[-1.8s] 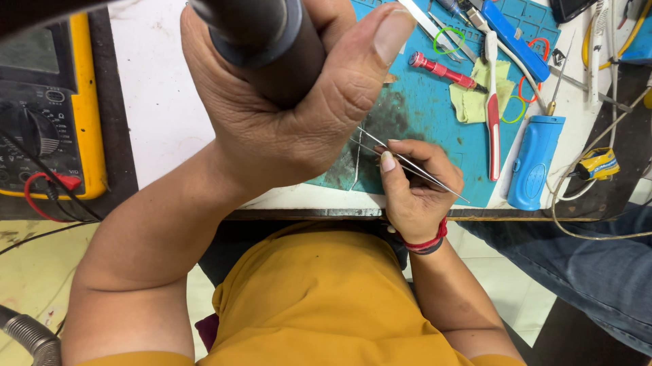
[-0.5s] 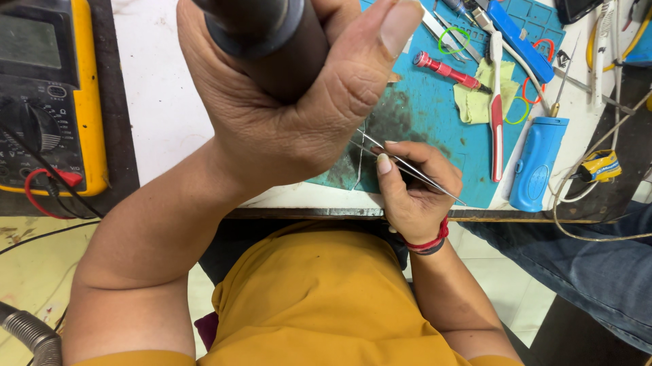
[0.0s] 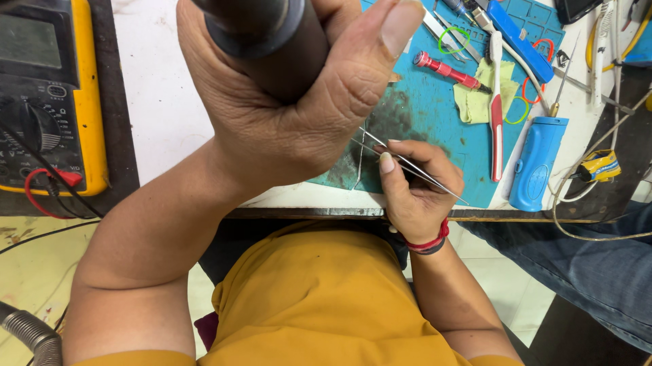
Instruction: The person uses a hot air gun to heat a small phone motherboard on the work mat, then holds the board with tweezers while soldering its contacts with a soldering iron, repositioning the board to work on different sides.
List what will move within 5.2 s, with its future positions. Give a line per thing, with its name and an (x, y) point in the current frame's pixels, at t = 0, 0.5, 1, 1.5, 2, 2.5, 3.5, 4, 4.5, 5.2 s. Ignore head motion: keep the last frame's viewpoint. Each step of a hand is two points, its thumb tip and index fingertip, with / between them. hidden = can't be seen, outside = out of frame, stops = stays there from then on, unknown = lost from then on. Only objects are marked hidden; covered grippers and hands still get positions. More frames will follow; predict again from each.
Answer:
black and yellow hot air gun: (282, 57) (264, 38) (251, 23) (243, 9) outside outside outside outside outside outside
metal tweezers: (410, 167) (404, 162) (399, 156) (395, 151) (384, 144) (385, 126) (367, 46) (356, 5) outside outside
left hand: (401, 15)/(339, 84) outside/(322, 61) outside/(310, 50) outside/(308, 32) outside/(290, 6) outside outside outside outside outside
right hand: (387, 158)/(393, 145) (380, 149)/(385, 136) (373, 141)/(378, 130) (371, 137)/(375, 126) (360, 130)/(364, 121) (362, 114)/(370, 103) (342, 32)/(348, 22) outside outside outside

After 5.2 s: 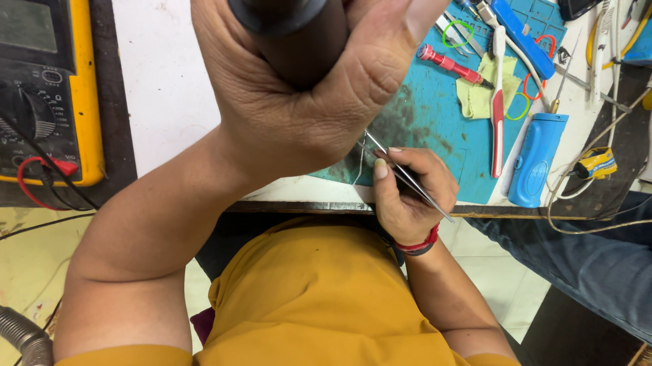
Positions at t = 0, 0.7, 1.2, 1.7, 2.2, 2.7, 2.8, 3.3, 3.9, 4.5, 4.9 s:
black and yellow hot air gun: (301, 46) (328, 5) (323, 18) (337, 22) (331, 24) (352, 22) (354, 36) (361, 44) (395, 83) (407, 91) (422, 102)
metal tweezers: (403, 176) (412, 168) (411, 174) (418, 166) (418, 163) (424, 158) (423, 161) (425, 161) (437, 165) (441, 160) (444, 161)
left hand: outside/(394, 55) outside/(405, 39) outside/(403, 48) outside/(425, 31) outside/(413, 30) outside/(423, 37) outside/(425, 41) (455, 17)/(416, 60) (469, 57)/(428, 94) (479, 85)/(443, 112) (474, 88)/(453, 108)
right hand: (382, 156)/(395, 149) (385, 151)/(402, 143) (385, 155)/(400, 150) (396, 152)/(410, 144) (395, 148)/(410, 140) (402, 145)/(417, 137) (402, 146)/(416, 138) (405, 149)/(419, 143) (420, 153)/(430, 147) (429, 150)/(438, 146) (430, 150)/(439, 146)

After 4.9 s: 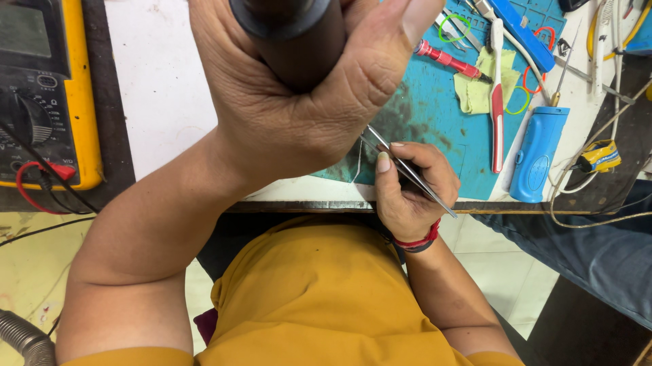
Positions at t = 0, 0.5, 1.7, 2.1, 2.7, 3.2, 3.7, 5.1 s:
black and yellow hot air gun: (300, 48) (305, 71) (331, 99) (331, 100) (334, 101) (338, 106) (346, 119) (380, 124)
metal tweezers: (406, 171) (409, 178) (415, 187) (415, 187) (416, 188) (417, 189) (419, 193) (438, 185)
left hand: (417, 3)/(377, 63) (421, 21)/(371, 93) (438, 66)/(404, 116) (440, 68)/(408, 111) (442, 71)/(409, 116) (445, 77)/(413, 118) (437, 97)/(402, 140) (452, 97)/(417, 131)
right hand: (386, 153)/(399, 147) (389, 160)/(401, 155) (396, 172)/(406, 167) (395, 172)/(406, 167) (396, 173)/(407, 169) (399, 174)/(409, 169) (401, 180)/(412, 173) (425, 177)/(437, 170)

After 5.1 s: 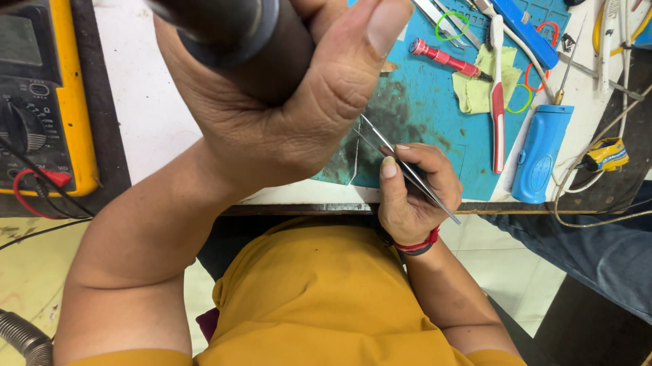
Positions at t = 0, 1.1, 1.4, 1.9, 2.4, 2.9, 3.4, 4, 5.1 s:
right hand: (391, 161)/(405, 150) (384, 159)/(396, 151) (384, 156)/(395, 150) stops

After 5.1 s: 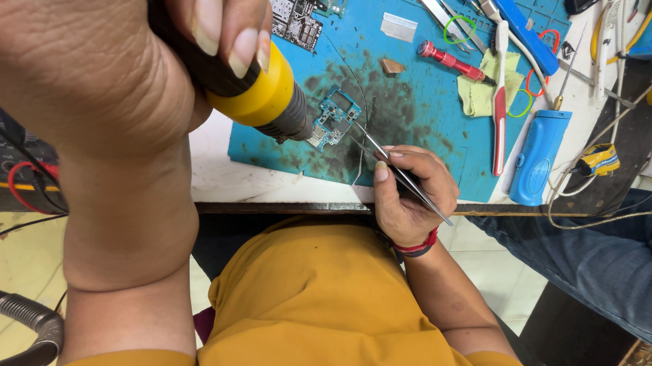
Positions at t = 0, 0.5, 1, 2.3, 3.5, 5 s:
metal tweezers: (399, 174) (402, 171) (401, 172) (400, 172) (393, 204) (407, 189)
right hand: (382, 161)/(395, 156) (386, 161)/(399, 155) (385, 161)/(398, 155) (384, 162)/(397, 156) (376, 197)/(390, 189) (392, 182)/(405, 171)

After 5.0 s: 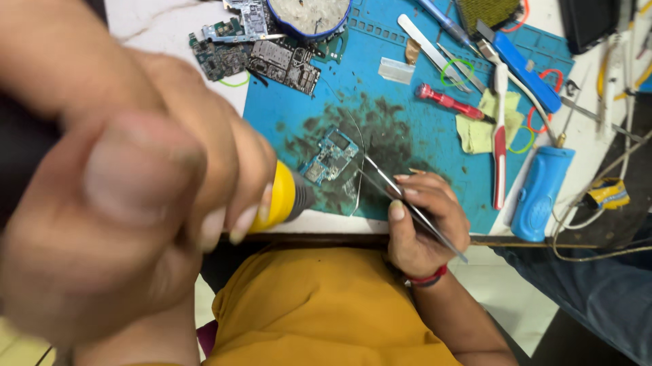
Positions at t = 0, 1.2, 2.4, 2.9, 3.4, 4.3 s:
metal tweezers: (412, 208) (432, 136) (417, 204) (414, 212) stops
right hand: (396, 200)/(410, 190) (420, 128)/(430, 119) (397, 193)/(407, 181) (396, 202)/(409, 191) (394, 201)/(406, 192) (392, 198)/(401, 193)

